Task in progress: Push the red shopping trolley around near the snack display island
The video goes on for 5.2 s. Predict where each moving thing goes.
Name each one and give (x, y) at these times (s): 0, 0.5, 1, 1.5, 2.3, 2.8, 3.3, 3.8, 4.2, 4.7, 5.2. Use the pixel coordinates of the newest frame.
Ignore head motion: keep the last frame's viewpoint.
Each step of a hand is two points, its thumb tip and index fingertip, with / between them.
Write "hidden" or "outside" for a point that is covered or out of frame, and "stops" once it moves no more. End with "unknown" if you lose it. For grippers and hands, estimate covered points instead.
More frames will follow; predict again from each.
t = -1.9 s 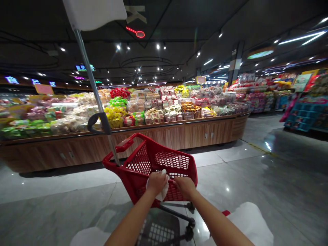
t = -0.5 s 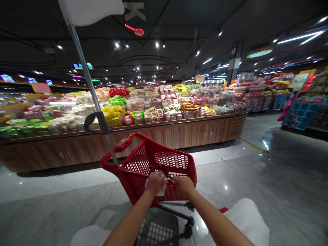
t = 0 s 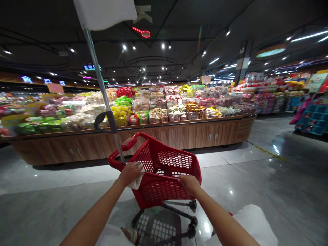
red shopping trolley with flag: (161, 172) (160, 170) (162, 172) (162, 172) (162, 172) (161, 172) (162, 172) (163, 173) (165, 173) (175, 172) (187, 166)
white wiping cloth: (136, 180) (169, 185) (144, 177) (147, 179) (150, 177) (167, 181) (138, 177) (154, 179) (119, 176) (144, 171) (166, 165)
left hand: (143, 172)/(142, 170) (171, 178)/(170, 176) (154, 174)/(154, 171) (151, 173)/(153, 170) (154, 170)/(153, 170) (174, 179)/(171, 178) (143, 170)/(144, 169) (156, 173)/(158, 172) (121, 175)/(127, 173) unknown
right hand: (179, 179)/(180, 182) (178, 178)/(178, 180) (178, 178)/(179, 180) (178, 178)/(179, 180) (178, 178)/(179, 181) (177, 180)/(178, 182) (184, 178)/(184, 181) (168, 178)/(165, 175) (172, 173)/(173, 175) (170, 170)/(167, 170) (171, 164)/(169, 152)

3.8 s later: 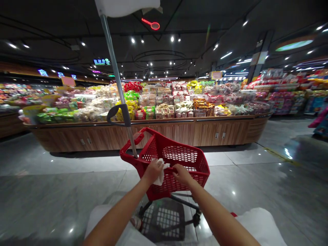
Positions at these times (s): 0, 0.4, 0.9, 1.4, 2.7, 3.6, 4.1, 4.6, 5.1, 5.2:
red shopping trolley with flag: (168, 167) (170, 168) (181, 167) (194, 162) (178, 157) (177, 158) (177, 157) stops
white wiping cloth: (159, 172) (126, 167) (150, 164) (172, 160) (162, 150) (165, 150) (164, 154) (178, 157) (163, 158) (174, 157)
left hand: (161, 167)/(164, 166) (128, 166)/(134, 165) unknown
right hand: (173, 173)/(170, 170) (177, 168)/(178, 171) (175, 165)/(173, 165) (178, 159)/(176, 148) (178, 159)/(178, 158) (178, 159)/(180, 157) (189, 152)/(190, 156) (187, 153)/(188, 156) stops

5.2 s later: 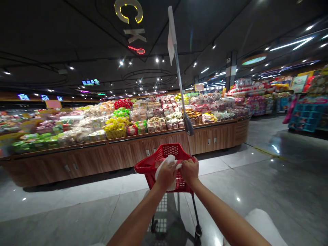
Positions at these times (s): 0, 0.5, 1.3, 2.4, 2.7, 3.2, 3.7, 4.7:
red shopping trolley with flag: (169, 169) (175, 167) (175, 171) (167, 179) (166, 180) (157, 182) stops
white wiping cloth: (169, 172) (157, 173) (180, 182) (187, 184) (161, 189) (182, 181) (161, 192) (167, 192)
left hand: (174, 168)/(177, 164) (159, 168)/(160, 169) (181, 172)/(180, 180) (189, 174)/(189, 176) (164, 177)/(164, 183) (182, 168)/(183, 171) (166, 179)/(164, 183) (169, 175)/(170, 181)
right hand: (181, 163)/(181, 167) (194, 155)/(192, 159) (186, 169)/(184, 172) (195, 168)/(198, 174) (196, 167)/(198, 173) (188, 166)/(191, 170) (189, 164)/(191, 168) (173, 176)/(174, 179)

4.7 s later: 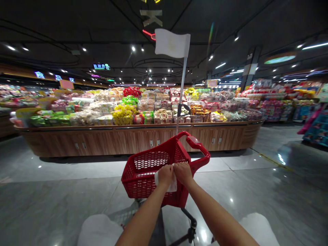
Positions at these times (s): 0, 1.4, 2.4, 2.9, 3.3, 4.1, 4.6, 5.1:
red shopping trolley with flag: (160, 172) (172, 169) (181, 163) (180, 167) (178, 163) (168, 175) (163, 170) (166, 171)
white wiping cloth: (168, 180) (151, 194) (159, 188) (160, 178) (171, 186) (139, 170) (154, 178) (171, 184)
left hand: (171, 166)/(172, 171) (154, 178)/(153, 182) (163, 186)/(163, 183) (161, 183)/(166, 183) (175, 188)/(181, 185) (139, 164)/(147, 162) (163, 171)/(161, 175) (174, 192)/(175, 175)
right hand: (175, 167)/(175, 170) (183, 164)/(183, 166) (167, 191)/(168, 191) (188, 195)/(191, 193) (174, 193)/(176, 188) unknown

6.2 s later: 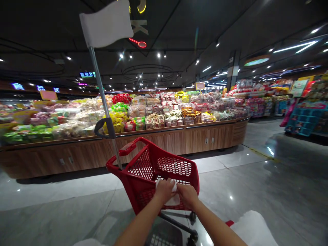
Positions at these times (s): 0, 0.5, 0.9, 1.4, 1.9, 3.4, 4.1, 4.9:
red shopping trolley with flag: (159, 179) (160, 181) (158, 179) (160, 180) (159, 179) (161, 180) (161, 180) (166, 175)
white wiping cloth: (170, 193) (130, 185) (164, 191) (129, 181) (163, 192) (130, 182) (142, 185) (145, 185)
left hand: (176, 193)/(173, 183) (133, 180)/(136, 176) (174, 193)/(170, 186) (133, 176)/(134, 176) (175, 193)/(172, 188) (135, 177)/(135, 174) (147, 181)/(145, 179) (149, 181)/(154, 179)

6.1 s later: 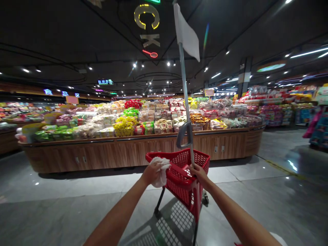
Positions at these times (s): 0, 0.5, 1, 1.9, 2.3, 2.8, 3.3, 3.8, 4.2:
red shopping trolley with flag: (182, 175) (188, 175) (189, 172) (181, 175) (178, 173) (177, 174) stops
white wiping cloth: (160, 172) (173, 172) (169, 169) (173, 173) (165, 173) (175, 173) (173, 173) (156, 178) (163, 180)
left hand: (160, 169)/(167, 165) (176, 168)/(181, 162) (172, 163)/(176, 159) (179, 168)/(183, 163) (167, 165)/(170, 162) (180, 164)/(182, 162) (181, 168)/(183, 165) (159, 168)/(159, 168) (165, 172)/(165, 174)
right hand: (188, 167)/(191, 170) (192, 170)/(191, 172) (194, 167)/(197, 173) (193, 168)/(195, 171) (190, 166)/(192, 170) (188, 166)/(190, 170) (187, 166)/(189, 171) (188, 165)/(190, 170) (185, 163)/(183, 163)

